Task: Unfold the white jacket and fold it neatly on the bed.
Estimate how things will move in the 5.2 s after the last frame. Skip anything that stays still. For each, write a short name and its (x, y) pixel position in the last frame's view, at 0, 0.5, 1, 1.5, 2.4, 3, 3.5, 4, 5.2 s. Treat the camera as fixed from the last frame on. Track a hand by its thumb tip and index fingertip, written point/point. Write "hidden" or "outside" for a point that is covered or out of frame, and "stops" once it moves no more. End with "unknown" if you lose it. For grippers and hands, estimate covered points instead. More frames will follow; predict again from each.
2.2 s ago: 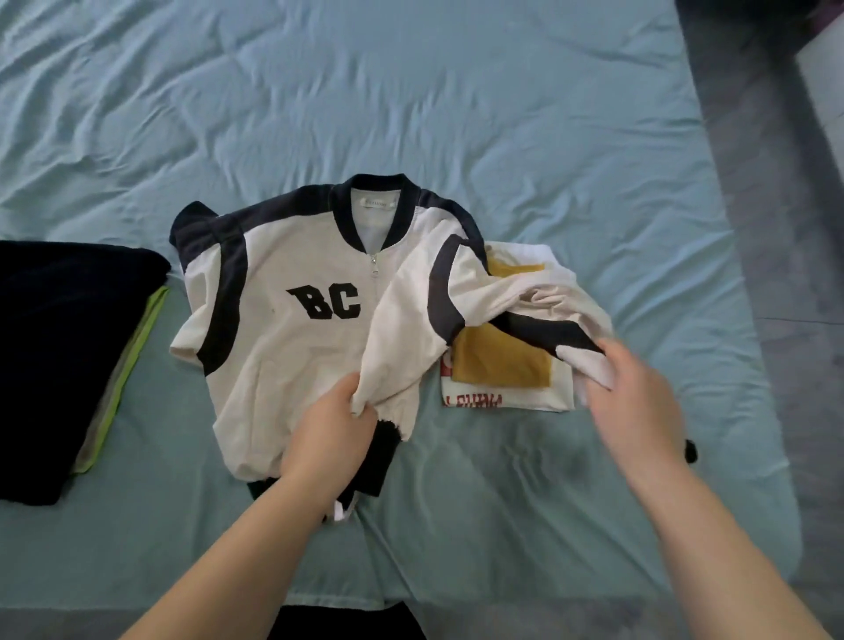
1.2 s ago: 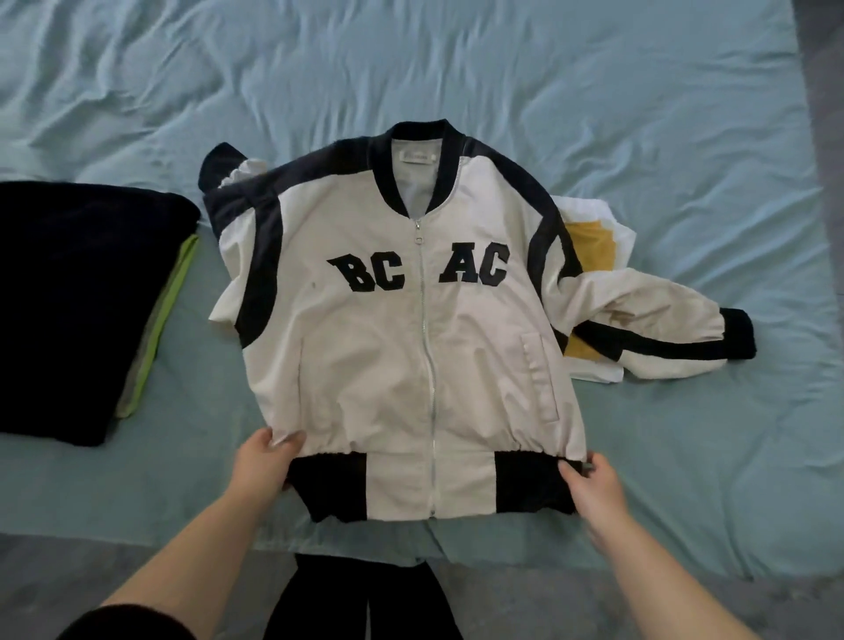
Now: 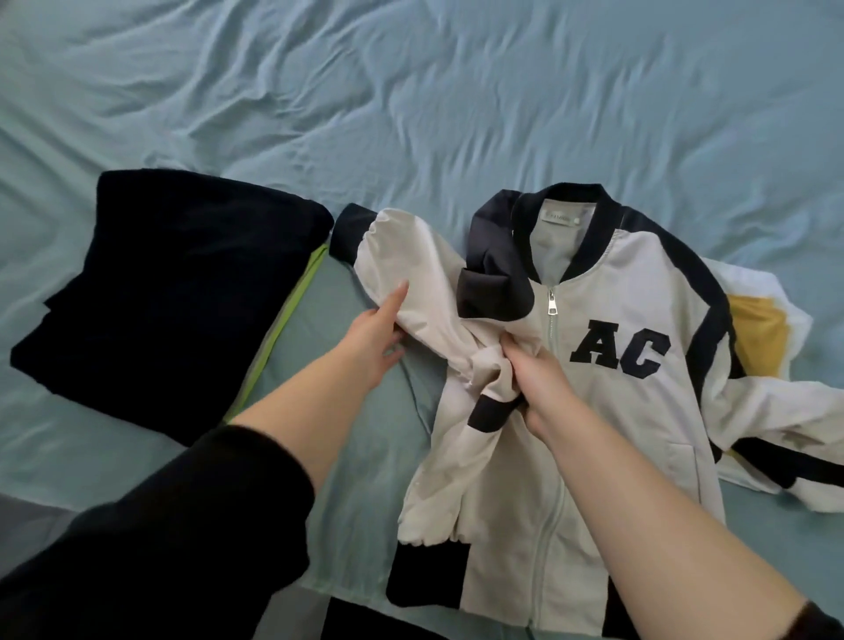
white jacket with black trim: (561, 402) (541, 386) (500, 372) (423, 375) (488, 391) (497, 393) (501, 383) (497, 391) (547, 402)
left hand: (410, 281)/(407, 310) (228, 153)/(241, 140) (71, 290)/(87, 309) outside (443, 358)/(453, 309) (434, 277)/(442, 286) (379, 229)/(338, 245) (449, 364)/(420, 285) (824, 430)/(803, 353)
right hand: (500, 331)/(497, 338) (412, 321)/(455, 281) (299, 389)/(327, 312) (226, 381)/(250, 323) (539, 359)/(550, 355) (609, 368)/(614, 351) (607, 367)/(613, 356) (520, 364)/(540, 322) outside

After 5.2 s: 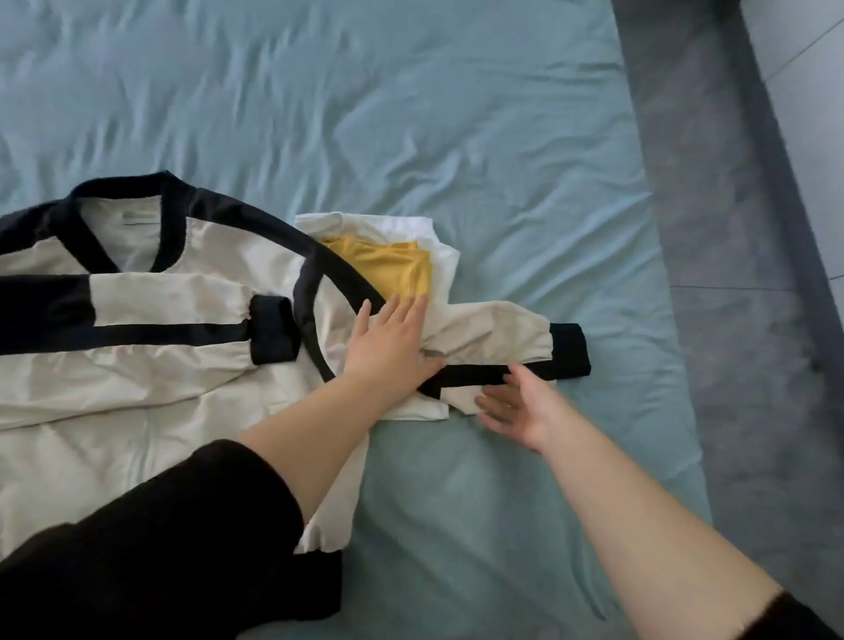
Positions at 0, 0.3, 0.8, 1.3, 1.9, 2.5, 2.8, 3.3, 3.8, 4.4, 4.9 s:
white jacket with black trim: (145, 409) (175, 400) (173, 401) (222, 386) (188, 388) (144, 399) (133, 413) (152, 412) (132, 413) (158, 407) (124, 402)
left hand: (446, 352)/(423, 286) (491, 352)/(494, 357) (491, 401)/(501, 352) (499, 390)/(478, 322) (508, 305)/(449, 253) (362, 296)/(376, 303) outside/(17, 336) outside outside (59, 375)/(53, 326) (102, 623)/(140, 542)
right hand: (500, 363)/(494, 376) (528, 320)/(488, 351) (562, 367)/(555, 366) (619, 308)/(609, 309) (462, 358)/(447, 328) (400, 341)/(397, 342) (333, 341)/(316, 347) (266, 340)/(258, 347) (283, 333)/(261, 322) (213, 353)/(224, 312) (187, 605)/(190, 553)

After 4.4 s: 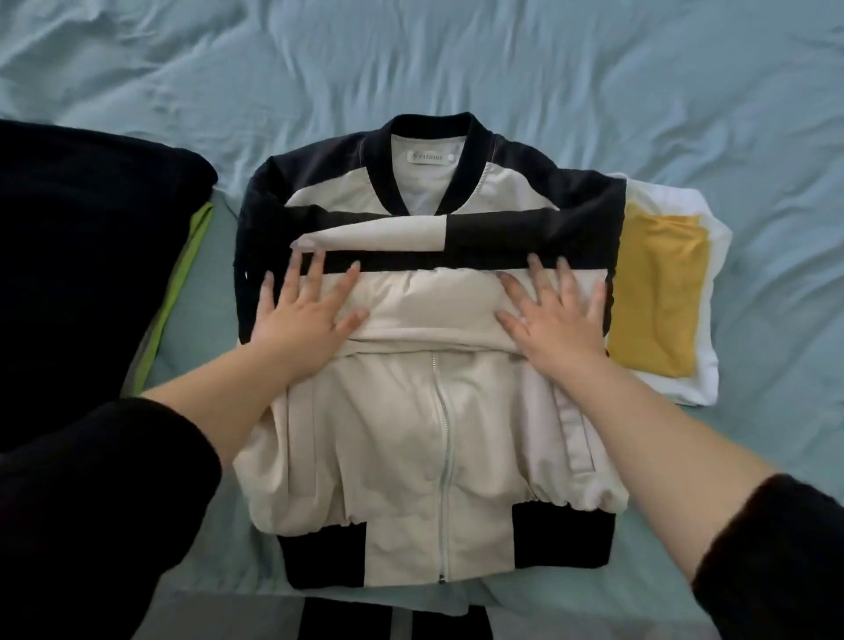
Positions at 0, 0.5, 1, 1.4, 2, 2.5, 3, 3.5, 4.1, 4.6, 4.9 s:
white jacket with black trim: (433, 350) (436, 341) (432, 338) (438, 327) (447, 340) (442, 301) (440, 305) (443, 277) (441, 274) (444, 265) (444, 265)
left hand: (367, 305)/(356, 257) (433, 543)/(463, 477) (402, 551)/(422, 453) (382, 479)/(389, 470) (415, 423)/(384, 351) (337, 213)/(343, 212) (351, 243)/(333, 228) (337, 169)/(315, 180) (383, 252)/(367, 202) (383, 233)/(376, 184) (489, 264)/(465, 217)
right hand: (500, 305)/(505, 265) (498, 541)/(479, 493) (539, 547)/(501, 482) (565, 512)/(530, 491) (552, 370)/(576, 368) (537, 216)/(541, 220) (517, 251)/(534, 242) (551, 198)/(565, 195) (499, 260)/(521, 213) (524, 241)/(547, 201) (537, 362)/(522, 370)

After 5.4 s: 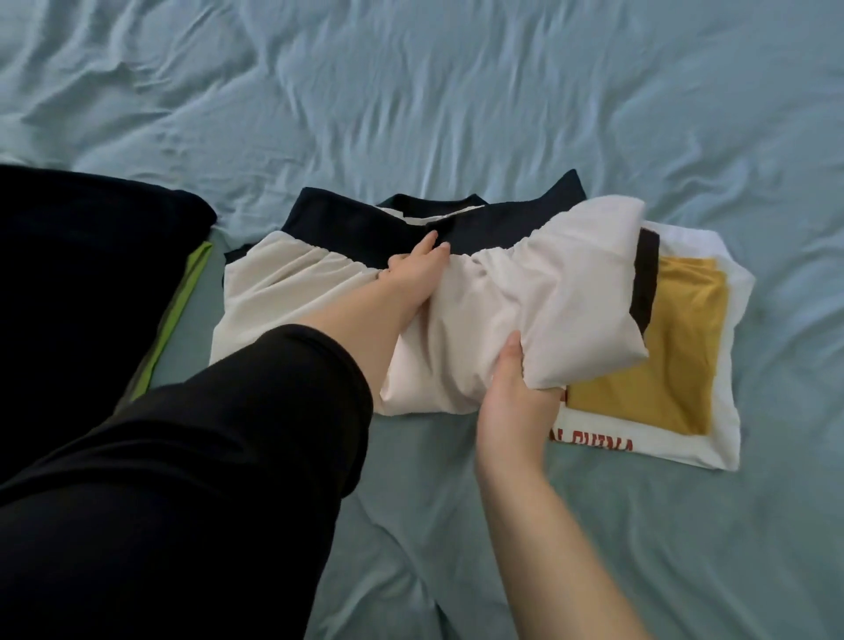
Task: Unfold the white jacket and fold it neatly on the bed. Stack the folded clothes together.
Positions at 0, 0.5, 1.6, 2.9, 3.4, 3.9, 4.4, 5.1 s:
white jacket with black trim: (442, 303) (314, 303) (328, 332) (672, 338) (687, 341) (789, 445) hidden hidden
folded white shirt with red print: (725, 354) (725, 354) (725, 354) (725, 354) (612, 444) (644, 562) hidden hidden
left hand: (446, 243)/(435, 232) (157, 266)/(189, 273) (287, 334)/(271, 331) (647, 332)/(625, 277) (648, 299)/(600, 315) (742, 375)/(671, 378) unknown
right hand: (516, 331)/(518, 330) (342, 398)/(322, 329) (399, 346)/(415, 354) (738, 320)/(734, 318) (747, 318)/(696, 338) (841, 426)/(782, 436) unknown

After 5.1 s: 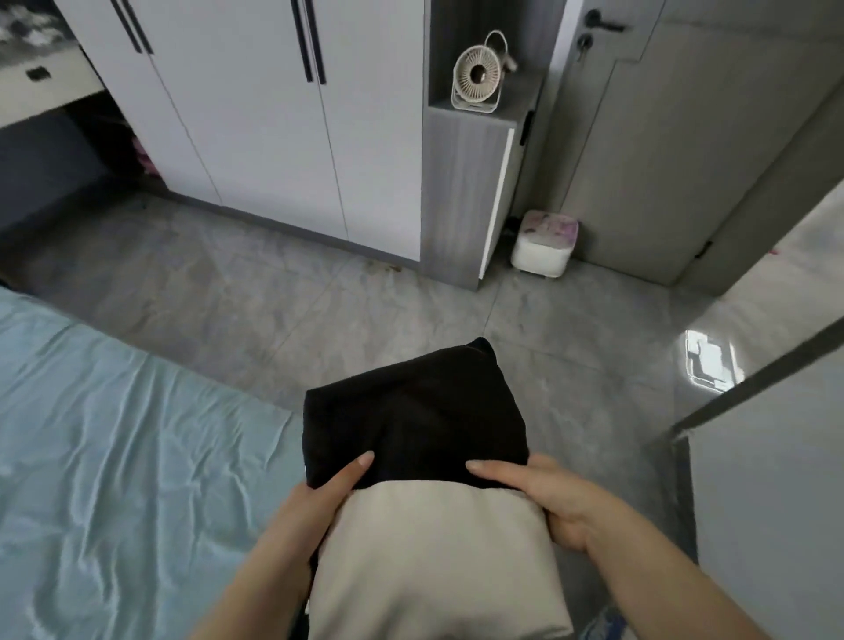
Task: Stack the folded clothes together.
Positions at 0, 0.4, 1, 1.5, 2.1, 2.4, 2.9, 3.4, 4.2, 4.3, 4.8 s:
white jacket with black trim: (425, 488) (470, 337) (393, 186) (314, 148) (167, 124) (108, 109) (13, 93) outside outside outside outside
folded white shirt with red print: hidden hidden (336, 224) hidden hidden hidden hidden hidden hidden hidden outside
left hand: (378, 464)/(369, 468) (437, 311)/(427, 328) (367, 167)/(364, 194) (292, 140)/(293, 165) (139, 116)/(148, 139) (77, 100)/(88, 119) outside outside outside outside outside
right hand: (467, 478)/(470, 462) (506, 323)/(503, 328) (415, 170)/(416, 185) (326, 133)/(324, 146) (179, 111)/(185, 125) (118, 95)/(128, 112) (22, 83)/(32, 97) outside outside outside outside

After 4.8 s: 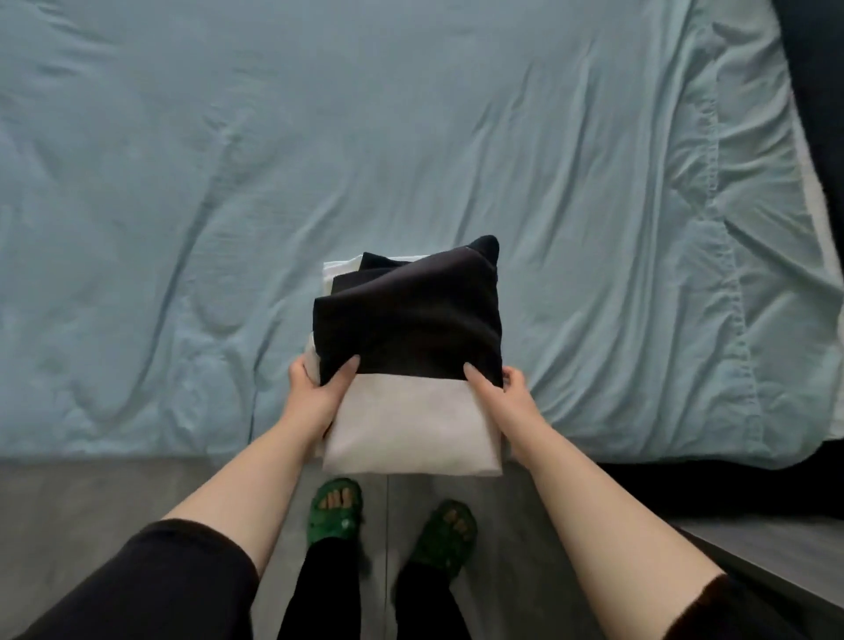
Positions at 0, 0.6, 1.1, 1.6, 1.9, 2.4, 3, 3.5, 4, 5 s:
white jacket with black trim: (411, 363) (412, 398) (404, 405) (404, 405) (404, 405) hidden hidden hidden hidden hidden
folded white shirt with red print: (340, 269) (348, 292) (346, 295) (346, 295) (346, 295) hidden hidden hidden hidden hidden
left hand: (354, 352)/(323, 358) (353, 409)/(289, 365) (366, 444)/(340, 357) outside/(77, 591) outside outside unknown
right hand: (466, 361)/(490, 365) (467, 412)/(511, 376) (448, 432)/(461, 383) (341, 585)/(339, 600) outside outside outside outside outside outside

